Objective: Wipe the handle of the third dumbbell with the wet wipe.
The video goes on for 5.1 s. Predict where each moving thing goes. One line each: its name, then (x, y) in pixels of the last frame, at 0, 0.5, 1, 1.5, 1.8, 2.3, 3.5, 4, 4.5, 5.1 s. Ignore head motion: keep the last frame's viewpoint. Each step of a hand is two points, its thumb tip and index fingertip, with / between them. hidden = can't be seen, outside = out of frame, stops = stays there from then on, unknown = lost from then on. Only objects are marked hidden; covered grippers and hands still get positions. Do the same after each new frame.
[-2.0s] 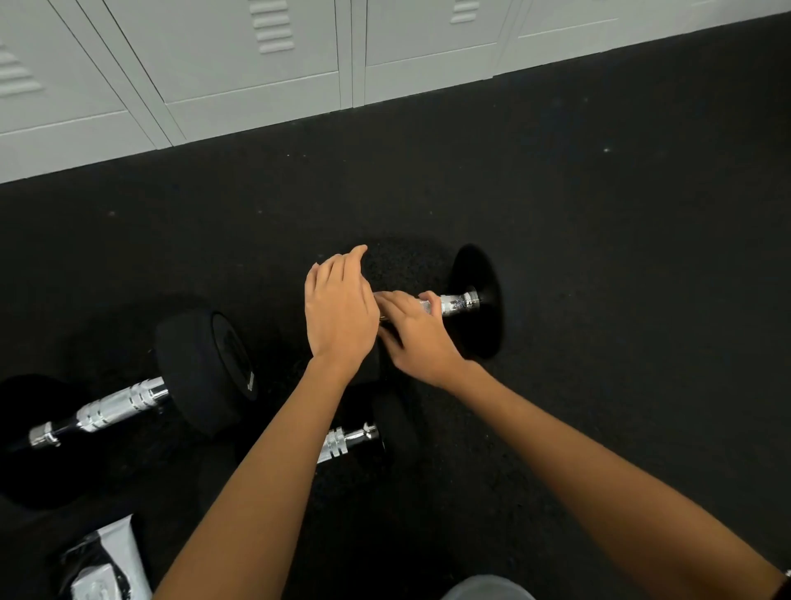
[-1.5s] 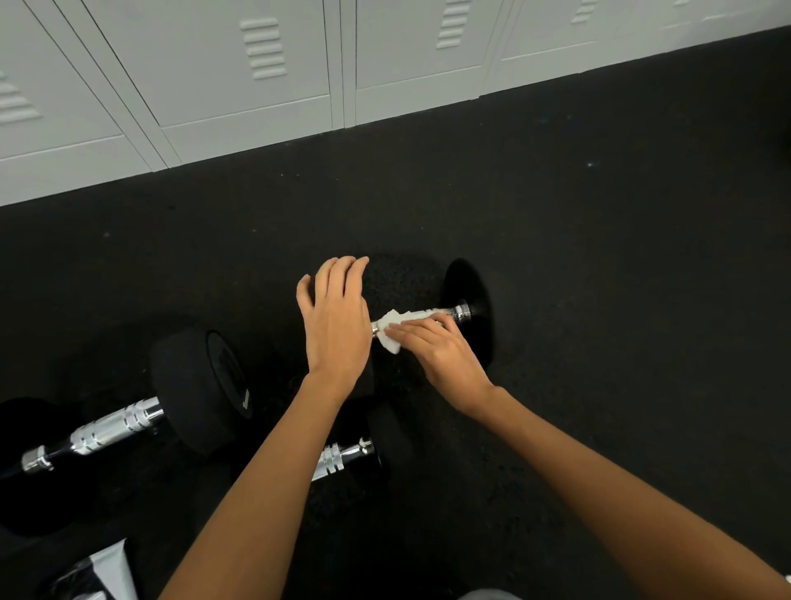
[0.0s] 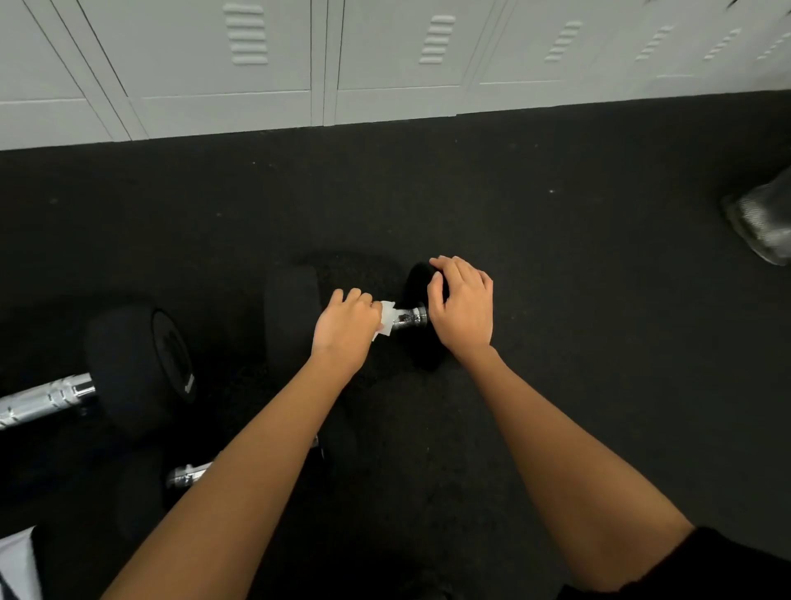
white wet wipe: (384, 318) (399, 314) (413, 313) (411, 312) (400, 313) hidden (411, 311) (407, 319) (411, 322) (416, 318)
left hand: (375, 321)/(376, 299) (391, 321)/(394, 304) (405, 320)/(409, 304) (403, 320)/(403, 303) (392, 320)/(390, 310) (409, 296)/(397, 318) (412, 302)/(413, 304) (387, 334)/(393, 324) (391, 332)/(399, 328) (407, 328)/(413, 311)

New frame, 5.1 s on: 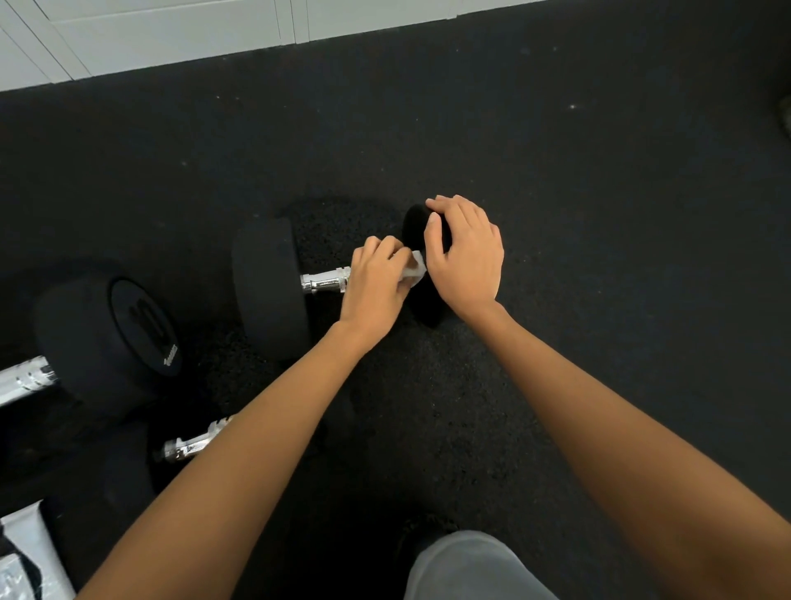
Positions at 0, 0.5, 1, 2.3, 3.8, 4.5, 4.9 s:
left hand: (403, 281)/(408, 261) (404, 268)/(409, 258) (405, 255)/(410, 250) (387, 280)/(389, 267) (399, 246)/(395, 264) (409, 251)/(405, 243) (381, 295)/(401, 261)
right hand: (438, 216)/(430, 204) (438, 216)/(431, 205) (438, 216)/(431, 206) (442, 218)/(436, 205) (444, 234)/(443, 212) stops

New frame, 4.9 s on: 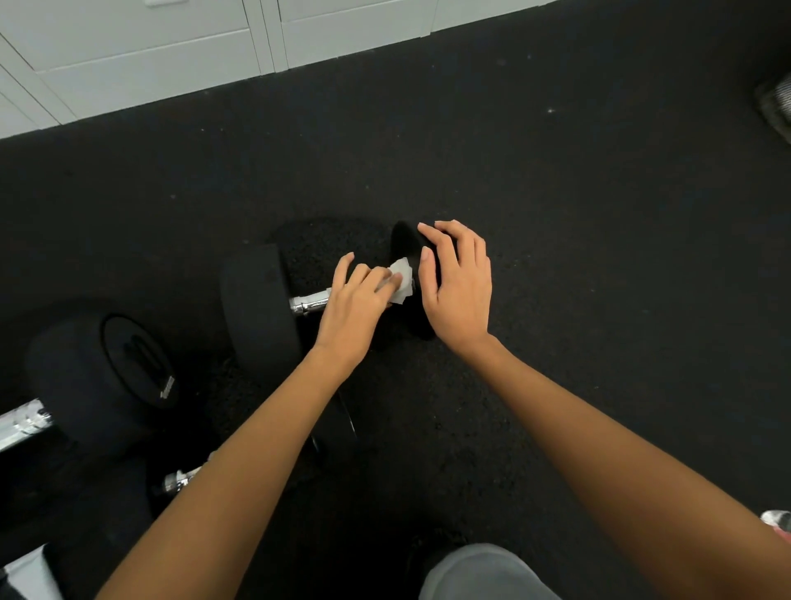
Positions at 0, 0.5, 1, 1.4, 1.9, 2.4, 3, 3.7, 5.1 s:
white wet wipe: (399, 281) (390, 287) (372, 296) (358, 280) (349, 288) (340, 297) (314, 308) (363, 279) (310, 308)
left hand: (373, 311)/(390, 276) (385, 283)/(381, 271) (360, 275)/(362, 251) (248, 232)/(250, 216) (247, 241)/(255, 228) (246, 243)/(256, 231) (251, 243)/(257, 231) stops
right hand: (429, 249)/(427, 226) (428, 260)/(423, 228) (378, 314)/(374, 277) (373, 291)/(367, 272) (305, 281)/(309, 297) (358, 306)/(338, 286) (335, 323)/(306, 295) (375, 288)/(374, 274) (324, 320)/(303, 290)

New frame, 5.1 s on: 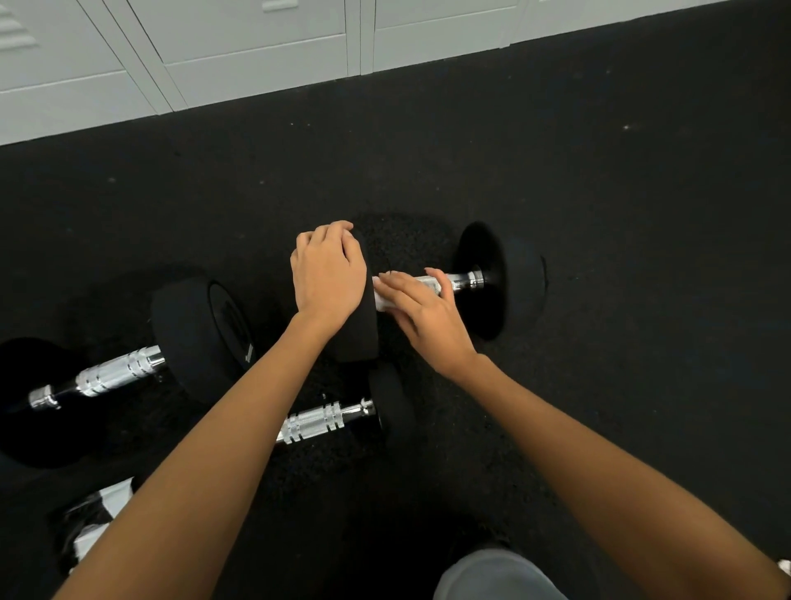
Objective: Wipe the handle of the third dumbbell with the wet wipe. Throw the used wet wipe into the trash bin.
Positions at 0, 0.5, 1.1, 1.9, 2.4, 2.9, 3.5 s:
white wet wipe: (384, 296) (427, 273) (439, 273) (431, 263) (7, 32) hidden hidden
left hand: (343, 232)/(348, 224) (341, 232)/(348, 226) (342, 231)/(348, 224) (348, 227)/(348, 194) outside unknown
right hand: (395, 309)/(380, 278) (433, 271)/(439, 279) (455, 285)/(459, 270) (449, 260)/(438, 247) outside unknown

